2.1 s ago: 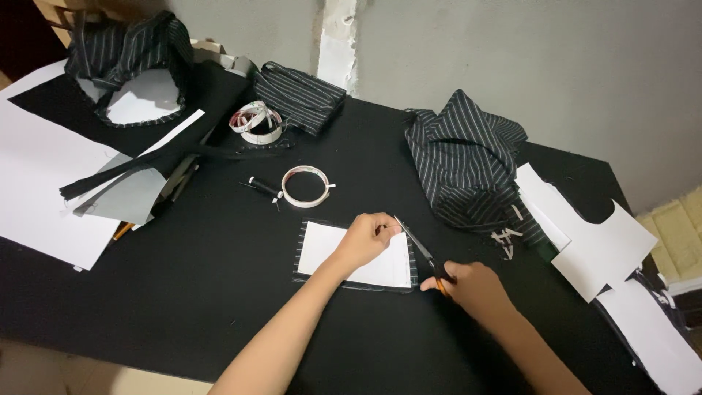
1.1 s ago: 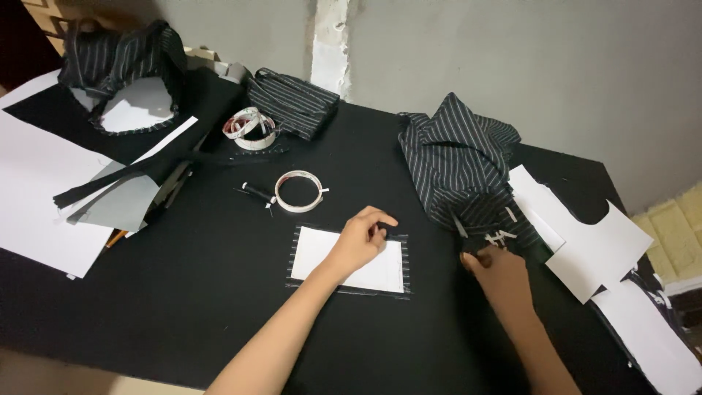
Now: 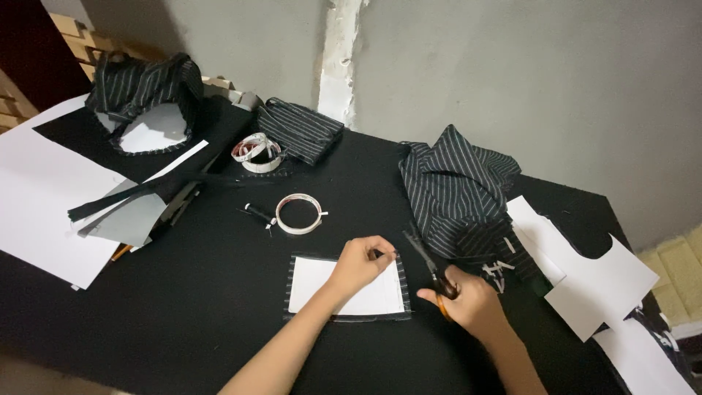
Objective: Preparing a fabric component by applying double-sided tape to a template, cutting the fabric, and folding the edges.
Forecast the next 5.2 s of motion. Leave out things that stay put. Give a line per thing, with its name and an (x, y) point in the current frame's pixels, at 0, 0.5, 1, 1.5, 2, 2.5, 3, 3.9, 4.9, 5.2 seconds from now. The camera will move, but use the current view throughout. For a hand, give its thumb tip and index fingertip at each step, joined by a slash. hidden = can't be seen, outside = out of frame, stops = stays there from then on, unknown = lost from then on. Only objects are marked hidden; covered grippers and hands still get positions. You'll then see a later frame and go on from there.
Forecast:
orange-handled scissors: (435, 274) (416, 282) (414, 281) (416, 281) (430, 271) (470, 255) (464, 258) stops
left hand: (393, 255)/(395, 256) (390, 251)/(394, 255) (387, 247)/(384, 254) (389, 248)/(388, 255) (389, 247)/(391, 252) (383, 238)/(393, 244) (381, 241)/(390, 247) (345, 234)/(357, 236) (351, 307)/(356, 280) (348, 304)/(354, 281)
right hand: (420, 296)/(453, 295) (404, 309)/(443, 311) (404, 304)/(437, 308) (406, 300)/(439, 308) (418, 290)/(453, 303) (466, 273)/(477, 289) (402, 294)/(407, 292) (384, 305)/(380, 297) (390, 305)/(391, 269) (392, 304)/(390, 272)

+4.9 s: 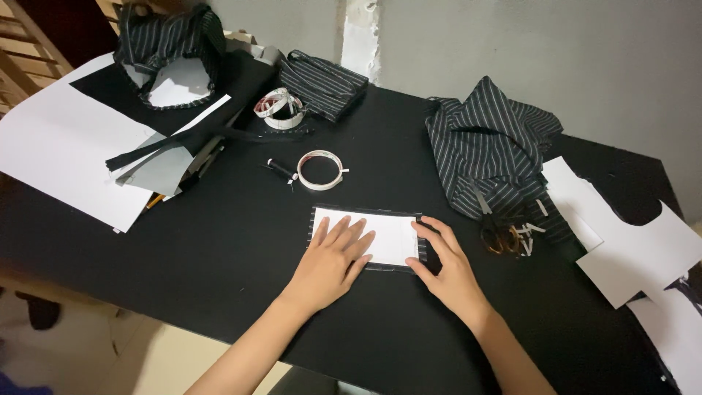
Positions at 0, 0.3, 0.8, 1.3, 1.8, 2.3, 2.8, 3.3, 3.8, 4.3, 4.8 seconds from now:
left hand: (369, 260)/(375, 236) (365, 257)/(373, 236) (379, 258)/(375, 239) (344, 227)/(351, 226) (348, 221)/(355, 202) (336, 203)/(348, 196) (343, 217)/(352, 205) (347, 217)/(348, 219) (342, 212)/(348, 203) (343, 216)/(344, 215) (345, 216)/(347, 216)
right hand: (408, 261)/(411, 226) (411, 260)/(409, 229) (410, 220)/(398, 208) (367, 214)/(359, 206) (408, 195)/(402, 189) (388, 242)/(394, 218) (389, 242)/(395, 212) (388, 242)/(384, 214) (388, 240)/(399, 200) (408, 237)/(406, 229) (434, 213)/(432, 215)

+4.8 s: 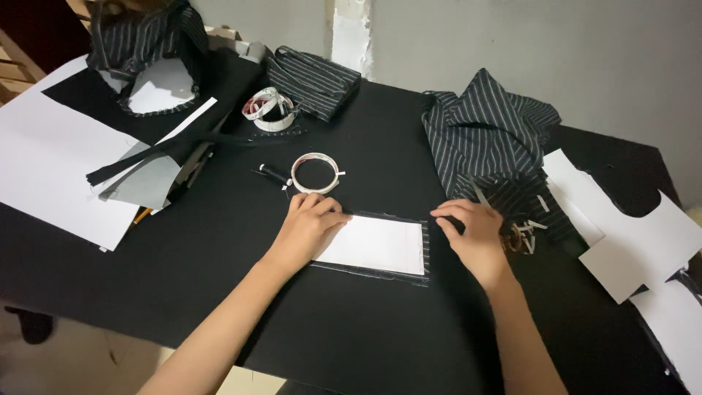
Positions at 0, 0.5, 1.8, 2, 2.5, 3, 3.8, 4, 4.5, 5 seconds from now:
pinstriped fabric piece with white rectangular template: (371, 245) (363, 250) (376, 262) stops
left hand: (345, 223)/(346, 224) (379, 260)/(359, 232) (381, 241)/(376, 230) (381, 241)/(377, 226) (376, 244)/(376, 228) stops
right hand: (436, 216)/(434, 218) (394, 250)/(391, 244) (385, 211)/(388, 207) (384, 211)/(389, 208) (386, 213)/(395, 213) (389, 212)/(397, 213) (398, 211)/(397, 211) (380, 209)/(384, 206) (382, 210)/(390, 210) (387, 215)/(393, 214)

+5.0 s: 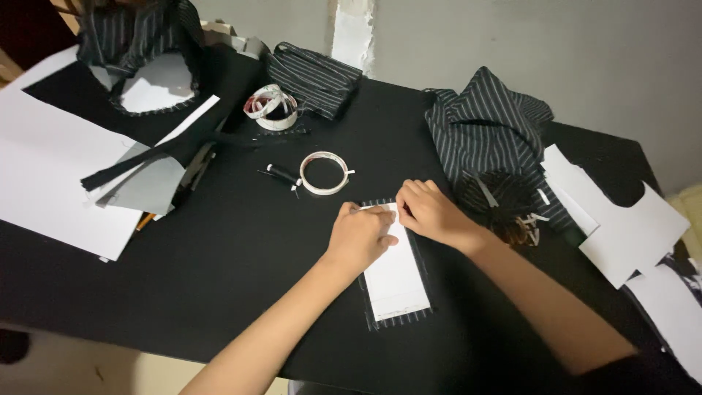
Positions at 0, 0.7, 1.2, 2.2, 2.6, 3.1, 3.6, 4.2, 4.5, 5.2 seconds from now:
right hand: (399, 212)/(406, 210) (567, 238)/(568, 231) (564, 216)/(564, 217) (394, 215)/(408, 222) (410, 236)/(419, 234) (402, 223)/(409, 232) (410, 230)/(416, 231) stops

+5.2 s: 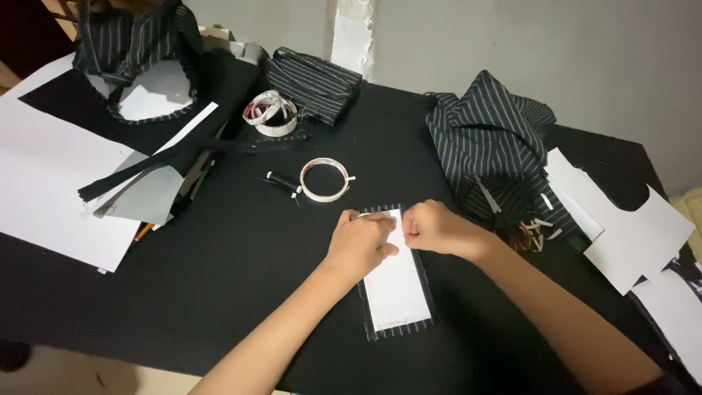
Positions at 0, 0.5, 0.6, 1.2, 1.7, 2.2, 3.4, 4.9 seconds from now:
right hand: (406, 239)/(416, 240) (413, 246)/(417, 244) (416, 248)/(420, 250) (407, 250)/(410, 252) (571, 222)/(565, 213) (415, 275)/(412, 276) (407, 258)/(413, 255) (409, 255)/(421, 252)

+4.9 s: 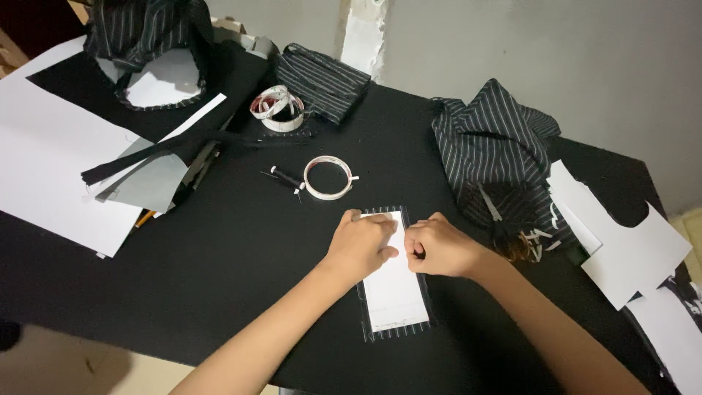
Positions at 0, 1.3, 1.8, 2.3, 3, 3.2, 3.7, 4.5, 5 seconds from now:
right hand: (409, 257)/(421, 256) (495, 249)/(490, 236) (416, 283)/(416, 281) (411, 272)/(427, 276) (431, 283)/(436, 287) (414, 277)/(425, 277) (422, 287)/(430, 290) (414, 268)/(428, 274) (428, 286)/(431, 292)

